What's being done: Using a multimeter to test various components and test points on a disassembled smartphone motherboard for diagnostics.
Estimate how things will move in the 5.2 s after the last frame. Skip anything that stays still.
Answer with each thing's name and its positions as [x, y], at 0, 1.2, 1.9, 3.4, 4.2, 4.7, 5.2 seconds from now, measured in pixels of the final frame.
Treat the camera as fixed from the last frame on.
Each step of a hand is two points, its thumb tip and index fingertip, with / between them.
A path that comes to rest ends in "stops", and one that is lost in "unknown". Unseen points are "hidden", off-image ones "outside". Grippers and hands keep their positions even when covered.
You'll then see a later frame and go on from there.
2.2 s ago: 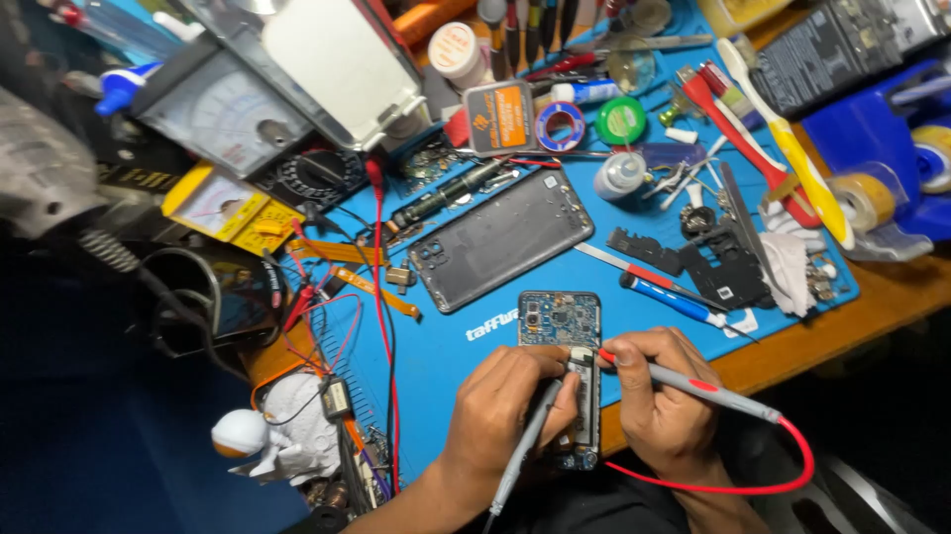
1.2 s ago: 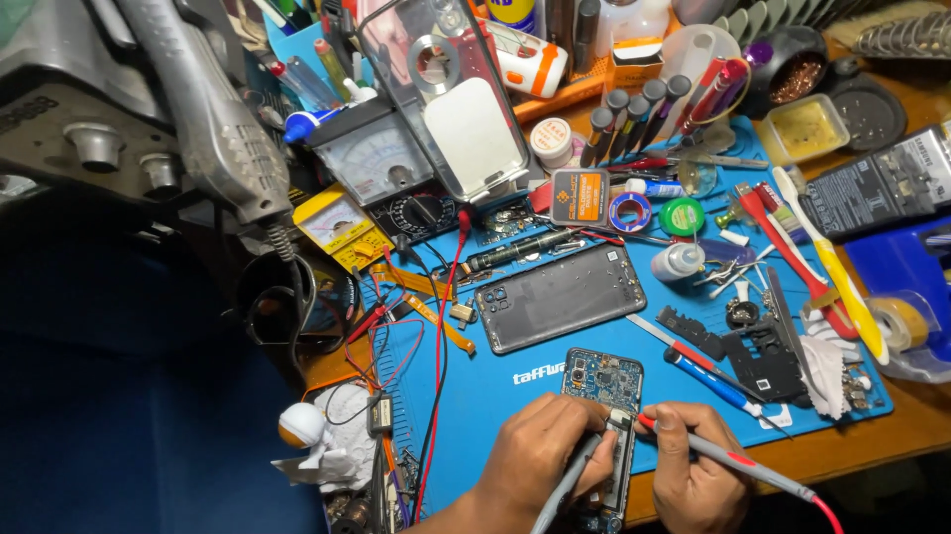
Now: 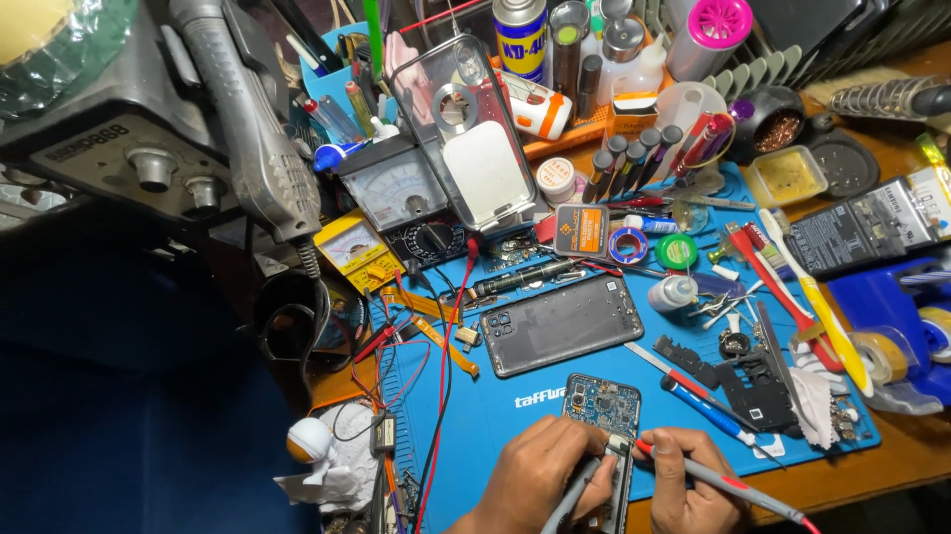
gray multimeter probe with black lead: [568, 500] [570, 500] [555, 510] stops

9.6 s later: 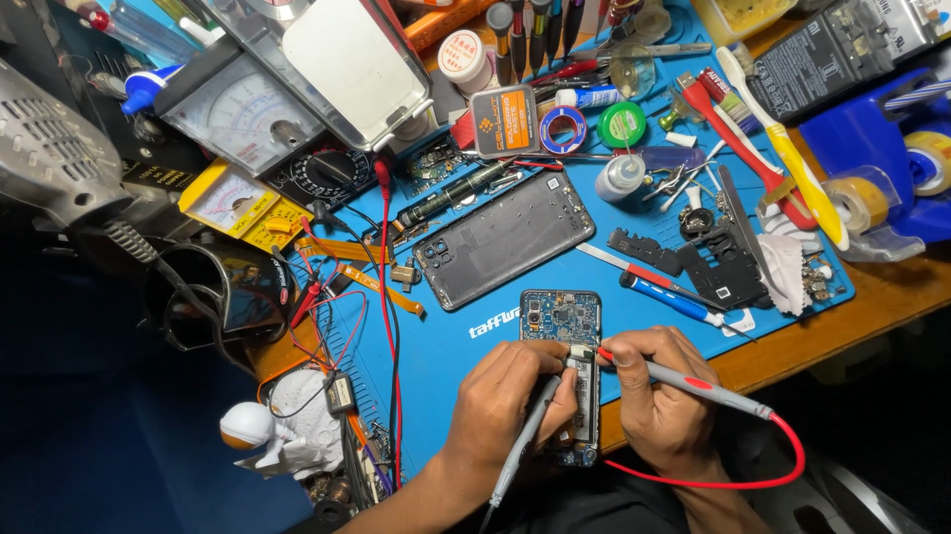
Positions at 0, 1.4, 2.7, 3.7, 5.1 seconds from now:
gray multimeter probe with red lead: [687, 383] [689, 383] [701, 388] [689, 387] [630, 394]
gray multimeter probe with black lead: [525, 439] [528, 438] [533, 427] [536, 420] hidden
left hand: [577, 374]/[554, 375] [576, 372]/[553, 374] [566, 369]/[546, 375] [565, 366]/[551, 370] [609, 384]/[577, 410]
right hand: [619, 346]/[606, 356] [622, 343]/[607, 353] [634, 342]/[620, 349] [645, 350]/[628, 348] [643, 384]/[626, 384]

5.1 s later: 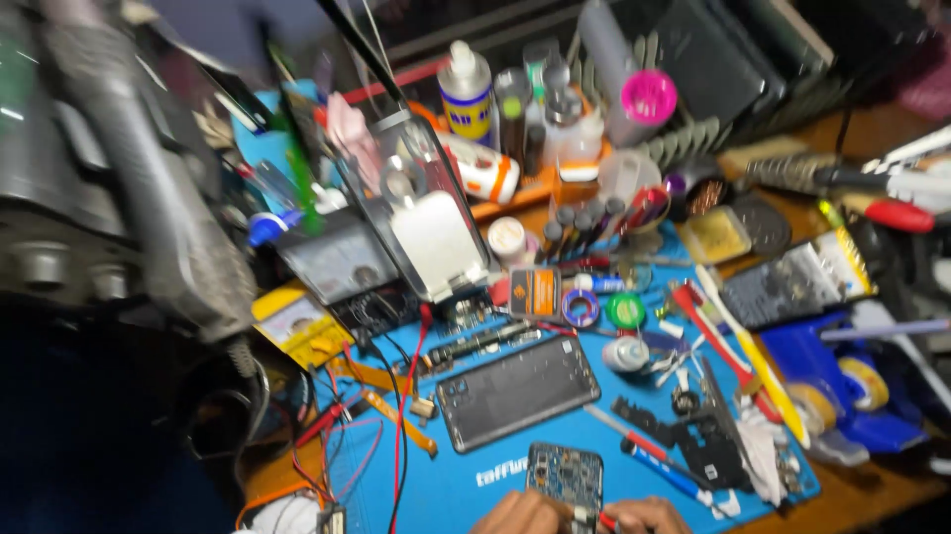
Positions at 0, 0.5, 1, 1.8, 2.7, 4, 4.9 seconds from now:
gray multimeter probe with red lead: [611, 524] [648, 527] [697, 532] [696, 513] stops
gray multimeter probe with black lead: hidden hidden [567, 531] outside stops

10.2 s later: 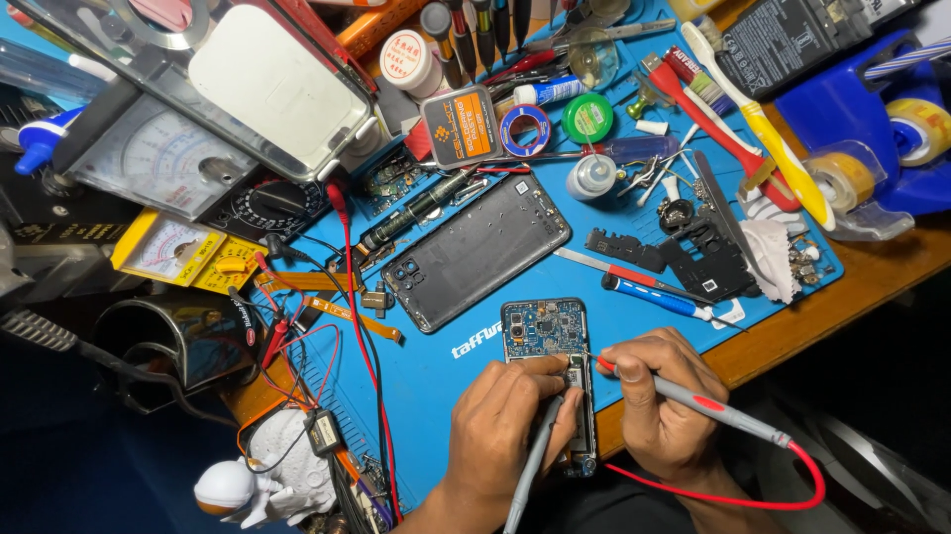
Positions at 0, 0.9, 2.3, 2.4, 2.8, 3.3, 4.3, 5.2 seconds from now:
gray multimeter probe with red lead: [695, 400] [695, 397] [700, 383] [702, 381] [707, 400] [715, 399] [709, 398] [706, 399]
right hand: [626, 358]/[606, 363] [632, 350]/[608, 358] [646, 337]/[624, 343] [646, 335]/[624, 346] [639, 357]/[616, 358] stops

